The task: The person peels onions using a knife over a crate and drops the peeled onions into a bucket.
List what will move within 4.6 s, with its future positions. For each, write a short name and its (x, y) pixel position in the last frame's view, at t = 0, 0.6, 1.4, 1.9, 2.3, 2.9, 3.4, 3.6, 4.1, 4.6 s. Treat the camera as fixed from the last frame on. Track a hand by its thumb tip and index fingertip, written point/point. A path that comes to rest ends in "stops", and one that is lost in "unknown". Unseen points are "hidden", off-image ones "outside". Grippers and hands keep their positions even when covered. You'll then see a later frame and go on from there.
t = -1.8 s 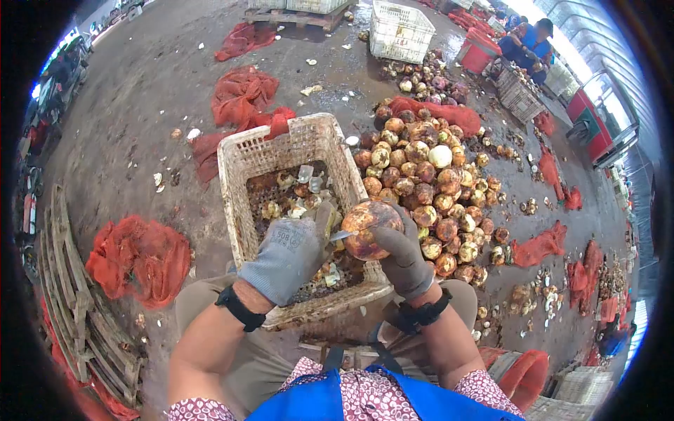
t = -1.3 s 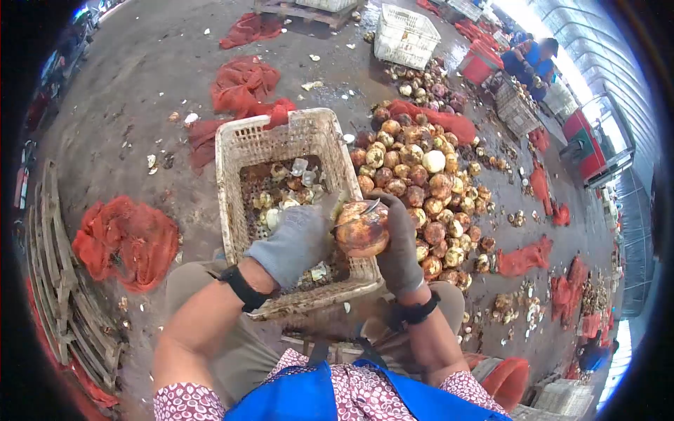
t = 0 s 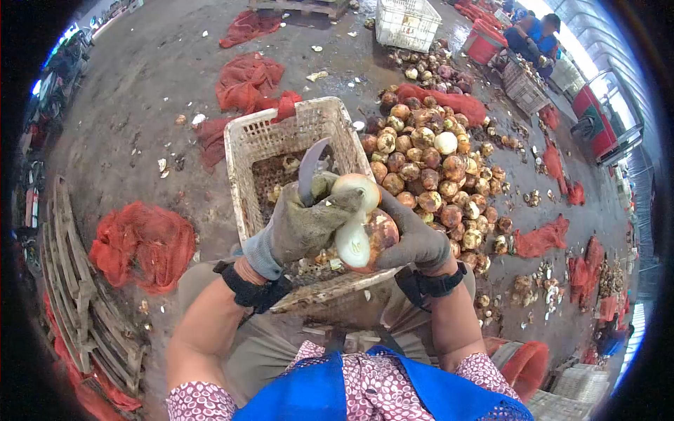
curved paring knife: (307, 179) (261, 158) (344, 206) (353, 211) (352, 216) (353, 218) (357, 215) (352, 199) (321, 166) (362, 213)
large onion: (366, 240) (380, 202) (390, 192) (391, 191) (390, 210) (398, 220) (401, 211) (398, 207) (368, 206) (373, 197)
left hand: (352, 209)/(353, 181) (296, 157)/(306, 168) (343, 201)/(344, 176) (334, 224)/(339, 196) (332, 227)/(335, 192) (349, 217)/(359, 166) (355, 235)/(359, 211) (362, 219)/(365, 212) (362, 197)/(359, 176) (374, 229)/(361, 159)
right hand: (372, 262)/(353, 183) (415, 179)/(375, 170) (406, 208)/(387, 160) (390, 216)/(392, 157) (413, 216)/(379, 181) (440, 197)/(390, 192) (392, 229)/(396, 179) (404, 214)/(394, 176) (371, 204)/(362, 185) (404, 181)/(368, 172)

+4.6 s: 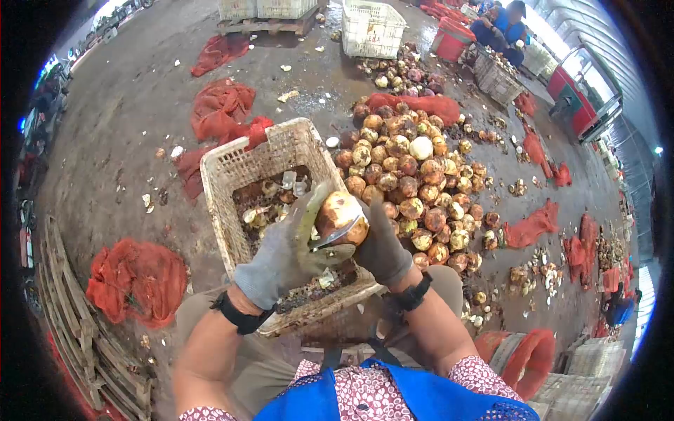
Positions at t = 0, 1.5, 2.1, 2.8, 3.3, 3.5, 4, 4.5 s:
curved paring knife: (332, 237) (307, 217) (306, 229) (320, 239) (310, 243) (312, 242) (297, 225) (280, 192)
large onion: (341, 220) (334, 227) (345, 216) (350, 220) (348, 237) (349, 238) (330, 221) (351, 219)
left hand: (346, 251)/(325, 184) (307, 222)/(308, 200) (296, 243)/(300, 219) (311, 249)/(308, 220) (321, 266)/(331, 246) (335, 266)/(337, 265) (309, 219)/(307, 199) (278, 185)/(278, 179)
right hand: (369, 202)/(334, 195) (318, 242)/(330, 201) (335, 229)/(345, 191) (343, 232)/(346, 200) (340, 255)/(347, 209) (346, 252)/(340, 219) (334, 223)/(329, 205) (375, 225)/(341, 198)

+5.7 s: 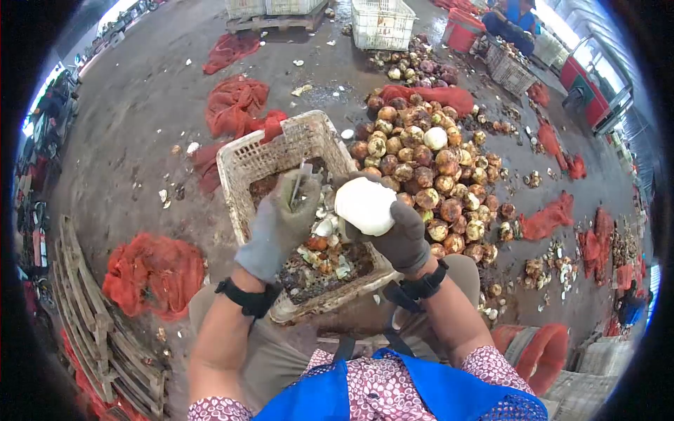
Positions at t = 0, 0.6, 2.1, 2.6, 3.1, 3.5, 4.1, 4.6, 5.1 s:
curved paring knife: (296, 187) (330, 211) (329, 223) (300, 194) (328, 194) (328, 210) (370, 216) (335, 255) (354, 234)
large onion: (364, 205) (356, 210) (348, 217) (371, 206) (451, 194) (549, 271) (567, 289) (540, 349) hidden
small onion: hidden hidden hidden hidden hidden (443, 313) (443, 313) (443, 313) (464, 287)
left hand: (314, 185)/(311, 176) (337, 212)/(339, 200) (328, 229)/(337, 191) (311, 197)/(306, 173) (341, 202)/(340, 191) (342, 220)/(339, 199) (397, 229)/(399, 203) (339, 267)/(333, 253) (245, 267)/(250, 242)
right hand: (400, 205)/(351, 178) (350, 213)/(350, 190) (334, 236)/(349, 194) (398, 208)/(355, 181) (481, 184)/(437, 177) (567, 274)/(547, 258) (581, 302)/(573, 277) (535, 351)/(539, 357) (419, 309)/(426, 305)

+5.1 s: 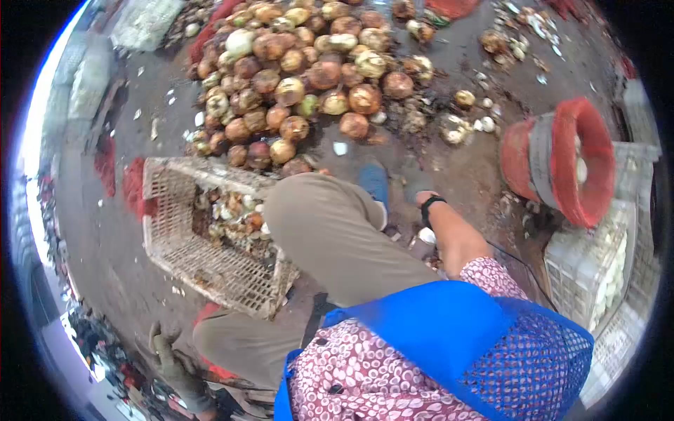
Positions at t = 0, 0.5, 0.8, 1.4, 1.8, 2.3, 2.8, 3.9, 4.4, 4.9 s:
curved paring knife: (191, 264) (142, 265) (146, 263) (184, 266) (173, 274) (169, 271) (184, 255) (169, 271) (185, 244) (157, 265)
small onion: (361, 178) (153, 182) (132, 288) (139, 271) (138, 280) (134, 272) (137, 277) (153, 282) (163, 266) (155, 261)
left hand: (173, 346)/(165, 328) (154, 272)/(146, 245) (150, 259)/(151, 238) (185, 275)/(171, 255) (172, 276)/(150, 257) (165, 271)/(160, 262) (190, 268)/(175, 251) (170, 268)/(159, 253) (188, 258)/(172, 242) (161, 273)/(149, 256)
right hand: (400, 184)/(406, 172) (203, 164)/(182, 124) (169, 279)/(126, 248) (170, 273)/(149, 242) (162, 278)/(154, 248) (162, 270)/(150, 241) (168, 269)/(141, 238) (161, 267)/(169, 249) (171, 261)/(177, 239) (164, 228)/(168, 238)

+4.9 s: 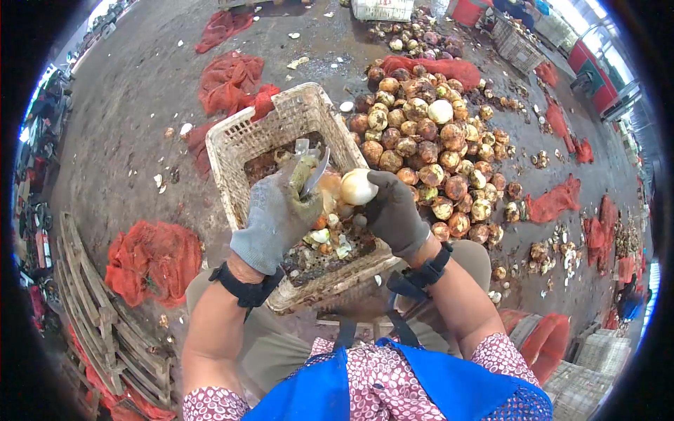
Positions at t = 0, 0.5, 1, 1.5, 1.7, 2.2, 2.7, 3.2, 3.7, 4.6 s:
curved paring knife: (313, 179) (325, 195) (329, 184) (327, 174) (344, 190) (296, 164) (330, 185) (335, 180) (314, 172) (300, 158)
small onion: (358, 187) (351, 192) (344, 197) (332, 180) (344, 186) (363, 186) (344, 202) (354, 207) (370, 170) (357, 179)
left hand: (308, 190)/(317, 164) (340, 203)/(333, 167) (334, 204)/(336, 168) (320, 183)/(320, 154) (338, 195)/(335, 164) (285, 182)/(275, 156) (339, 197)/(344, 179) (347, 200)/(351, 175) (329, 181)/(324, 155) (334, 171)/(340, 167)
right hand: (374, 174)/(346, 177) (353, 183)/(337, 182) (332, 182)/(321, 183) (355, 180)/(335, 179) (345, 182)/(328, 179) (379, 177)/(352, 159) (333, 218)/(332, 157) (350, 222)/(342, 158) (387, 174)/(368, 143) (368, 160)/(343, 169)

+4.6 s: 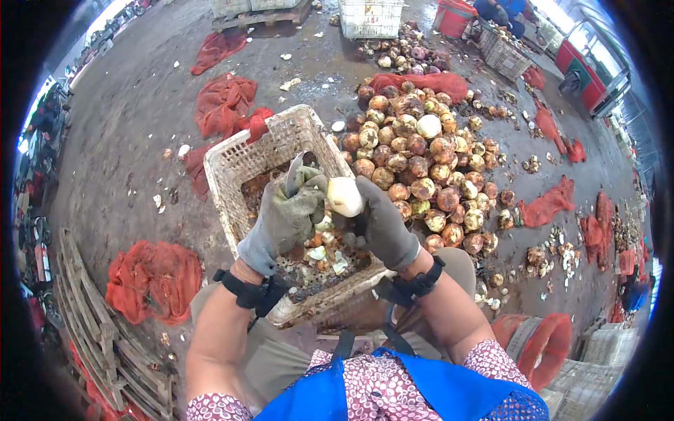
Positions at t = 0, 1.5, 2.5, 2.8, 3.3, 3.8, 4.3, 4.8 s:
curved paring knife: (292, 179) (332, 207) (346, 197) (258, 162) (278, 181) (331, 221) (329, 224) (301, 186)
small onion: (345, 197) (353, 191) (352, 187) (354, 207) (375, 195) (353, 210) (344, 218) (353, 219)
left hand: (323, 190)/(329, 186) (350, 201)/(345, 174) (338, 188)/(339, 176) (285, 162)/(286, 160) (299, 190)/(314, 186) (327, 238)/(330, 206) (311, 234)/(322, 208) (316, 204)/(318, 200)
right hand: (355, 179)/(332, 187) (369, 176)/(335, 185) (365, 172)/(333, 172) (374, 172)/(343, 180) (356, 197)/(357, 187) (335, 228)/(332, 198) (324, 237)/(321, 200) (361, 203)/(313, 202)

